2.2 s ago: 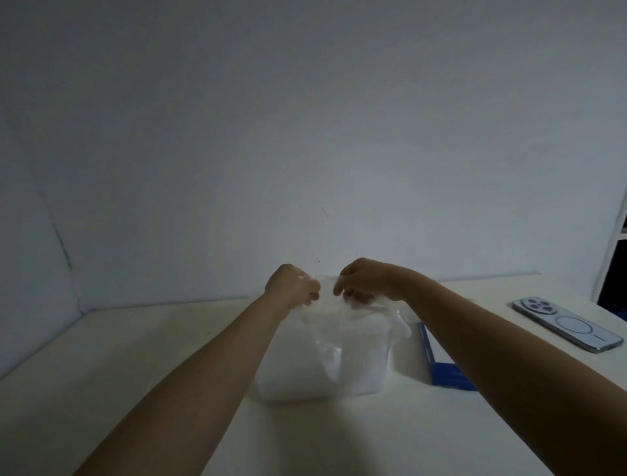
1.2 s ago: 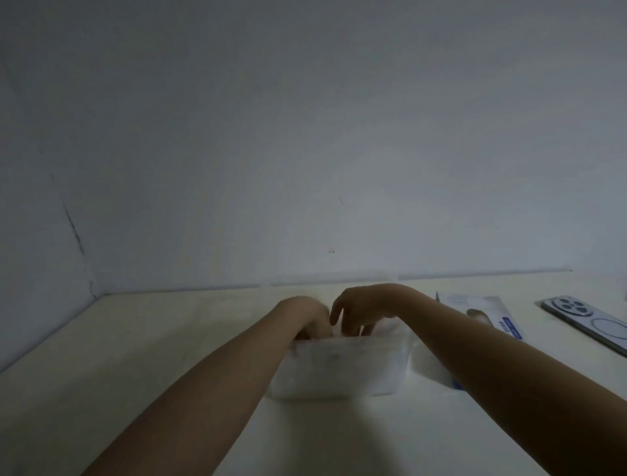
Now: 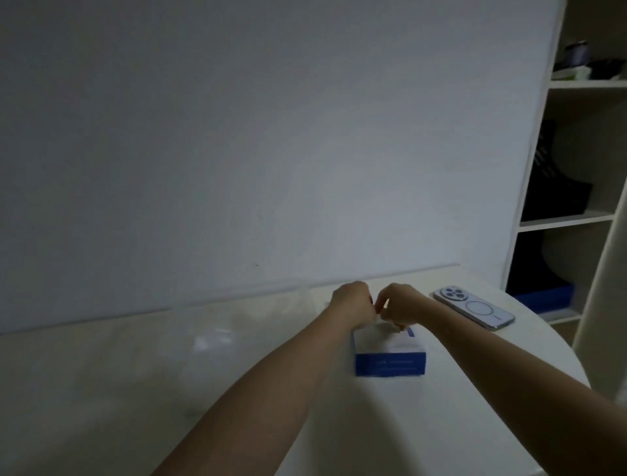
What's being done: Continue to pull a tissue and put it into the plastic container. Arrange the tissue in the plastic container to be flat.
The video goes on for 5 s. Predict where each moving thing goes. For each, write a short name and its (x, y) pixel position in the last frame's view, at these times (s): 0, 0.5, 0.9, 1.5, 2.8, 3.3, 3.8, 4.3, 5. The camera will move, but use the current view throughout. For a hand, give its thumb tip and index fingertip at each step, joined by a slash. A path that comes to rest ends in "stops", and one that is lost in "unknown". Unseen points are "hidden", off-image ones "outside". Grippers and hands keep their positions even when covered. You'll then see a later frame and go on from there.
thin translucent plastic sheet: hidden (381, 315) (372, 273) (269, 292) (257, 358) hidden hidden hidden hidden
thin translucent plastic sheet: hidden hidden hidden hidden hidden hidden hidden (381, 319) (348, 281)
left hand: (369, 308)/(367, 306) (381, 344)/(369, 335) (370, 278)/(328, 256) (238, 280)/(237, 283) (234, 369)/(223, 365) (239, 295)/(233, 301) (372, 308)/(368, 300) (381, 345)/(373, 337) (337, 280)/(327, 267)
right hand: (381, 314)/(379, 310) (381, 285)/(383, 291) (371, 254)/(373, 270) (251, 263)/(261, 277) (279, 344)/(276, 335) (266, 288)/(268, 291) (385, 318)/(384, 311) (374, 293)/(377, 299) (334, 269)/(342, 283)

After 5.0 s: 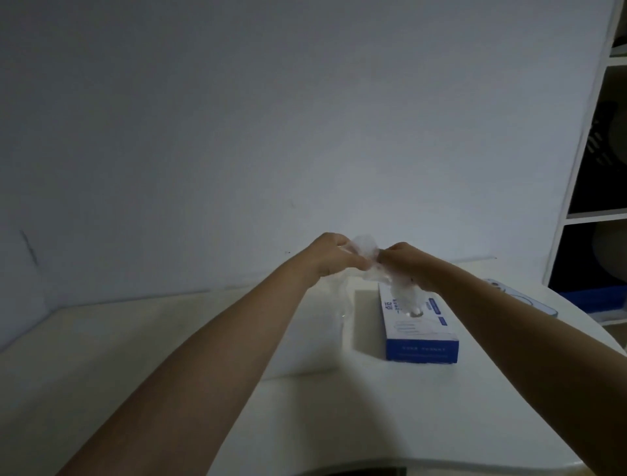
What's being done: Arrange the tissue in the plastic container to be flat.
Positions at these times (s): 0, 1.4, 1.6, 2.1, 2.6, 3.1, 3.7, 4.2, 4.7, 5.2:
thin translucent plastic sheet: (380, 268) (291, 326) (295, 330) (290, 331) hidden hidden hidden hidden hidden hidden
thin translucent plastic sheet: hidden hidden hidden hidden hidden hidden (427, 285) (359, 281) (291, 277) (300, 298)
left hand: (370, 265)/(360, 254) (243, 299)/(244, 278) (281, 299)/(284, 298) (276, 311)/(259, 316) (386, 264)/(387, 270) (415, 330)/(399, 316) (425, 290)/(381, 271) (340, 265)/(338, 261) (261, 253)/(265, 258) (240, 285)/(235, 281)
right hand: (367, 256)/(374, 270) (297, 324)/(299, 324) (299, 320)/(296, 322) (299, 314)/(308, 315) (393, 278)/(394, 285) (410, 313)/(412, 308) (413, 256)/(418, 273) (361, 235)/(368, 263) (285, 246)/(303, 267) (299, 240)/(288, 236)

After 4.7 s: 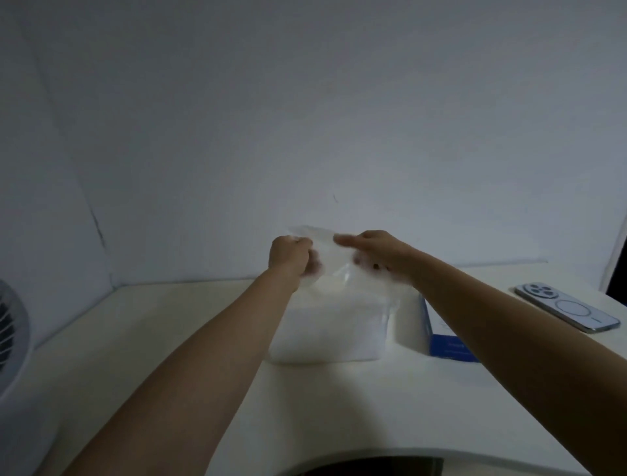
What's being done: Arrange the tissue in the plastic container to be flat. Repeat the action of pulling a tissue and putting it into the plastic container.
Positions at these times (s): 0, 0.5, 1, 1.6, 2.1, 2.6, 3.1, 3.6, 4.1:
thin translucent plastic sheet: (338, 267) (342, 289) (336, 317) (329, 320) hidden hidden hidden hidden hidden
thin translucent plastic sheet: hidden hidden hidden hidden hidden hidden (459, 278) (429, 275) (339, 287)
left hand: (308, 243)/(312, 248) (286, 273)/(281, 269) (308, 281)/(308, 271) (315, 304)/(303, 310) (436, 257)/(438, 263) (453, 326)/(440, 315) (464, 320)/(449, 310) (429, 213)/(419, 241) (305, 258)/(326, 254)
right hand: (335, 237)/(350, 258) (347, 231)/(336, 227) (331, 309)/(331, 308) (341, 298)/(348, 301) (437, 274)/(439, 279) (457, 310)/(461, 308) (465, 250)/(464, 263) (423, 238)/(425, 248) (333, 240)/(340, 248)

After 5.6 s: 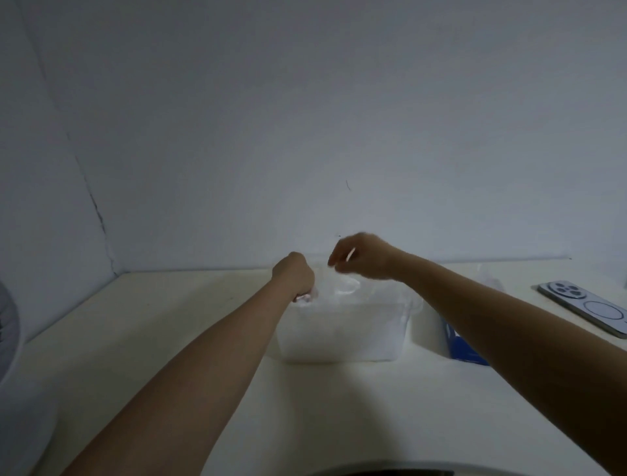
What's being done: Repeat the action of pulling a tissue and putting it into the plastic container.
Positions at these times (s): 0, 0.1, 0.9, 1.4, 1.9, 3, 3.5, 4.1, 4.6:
thin translucent plastic sheet: (343, 289) (342, 299) (340, 319) hidden hidden hidden hidden hidden hidden
thin translucent plastic sheet: hidden hidden hidden hidden (487, 299) (445, 253) (373, 258) (373, 260) (346, 271)
left hand: (301, 270)/(305, 279) (301, 274)/(305, 284) (322, 324)/(316, 323) (416, 244)/(412, 249) (485, 324)/(467, 312) (403, 213)/(398, 231) (348, 226)/(342, 239) (328, 255)/(335, 245) (317, 239)/(339, 234)
right hand: (339, 266)/(331, 262) (338, 294)/(329, 290) (357, 312)/(363, 313) (441, 243)/(435, 251) (476, 293)/(486, 300) (483, 229)/(465, 235) (419, 238)/(405, 240) (418, 231)/(430, 230) (344, 253)/(337, 260)

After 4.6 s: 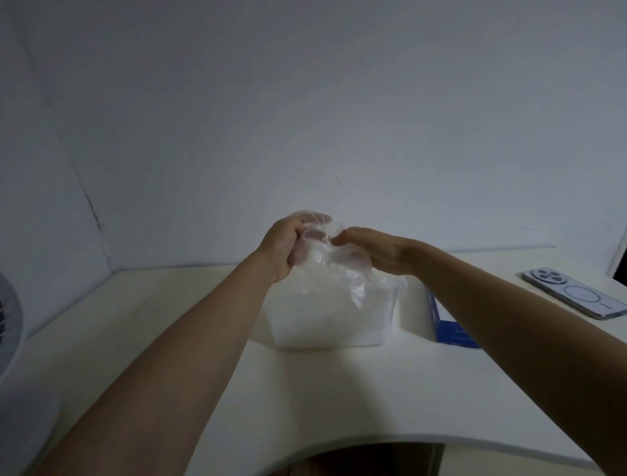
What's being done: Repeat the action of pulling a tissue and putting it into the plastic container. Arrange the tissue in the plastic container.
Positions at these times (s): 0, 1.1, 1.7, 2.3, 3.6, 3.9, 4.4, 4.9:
thin translucent plastic sheet: (335, 260) (339, 302) (332, 306) hidden hidden hidden hidden hidden
thin translucent plastic sheet: hidden hidden hidden hidden (469, 250) (468, 273) (412, 244) (341, 258)
left hand: (307, 230)/(327, 225) (304, 269)/(310, 243) (316, 304)/(309, 299) (369, 236)/(368, 244) (477, 294)/(453, 284) (439, 258)/(407, 234) (385, 224)/(383, 223) (300, 254)/(301, 265)
right hand: (332, 243)/(326, 250) (341, 313)/(328, 293) (330, 292)/(336, 289) (393, 229)/(387, 237) (477, 235)/(480, 253) (460, 246)/(474, 267) (408, 245)/(414, 269) (369, 195)/(356, 197)

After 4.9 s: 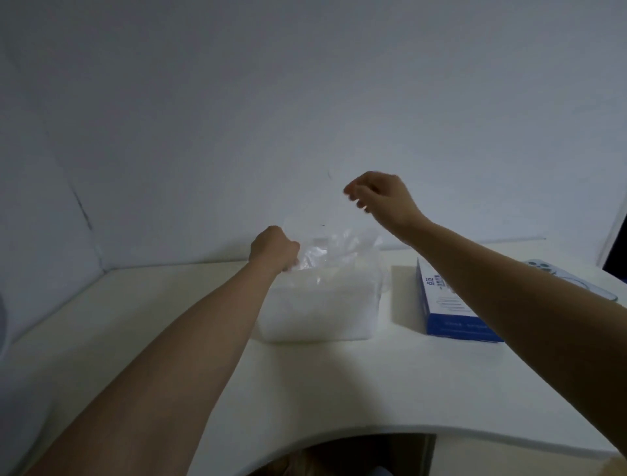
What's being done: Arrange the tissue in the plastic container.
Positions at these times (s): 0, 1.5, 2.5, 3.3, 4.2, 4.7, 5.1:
thin translucent plastic sheet: (331, 253) (319, 302) hidden hidden hidden hidden hidden
thin translucent plastic sheet: hidden hidden hidden (456, 283) (428, 238) (375, 237) (322, 255)
left hand: (290, 250)/(292, 261) (305, 296)/(294, 300) (447, 281)/(452, 283) (452, 294)/(447, 286) (410, 228)/(416, 234) (362, 226)/(357, 237) (285, 247)/(280, 258)
right hand: (357, 190)/(344, 192) (327, 291)/(331, 292) (458, 288)/(451, 281) (447, 270)/(453, 276) (415, 224)/(424, 229) (388, 231)/(388, 231) (335, 221)/(343, 231)

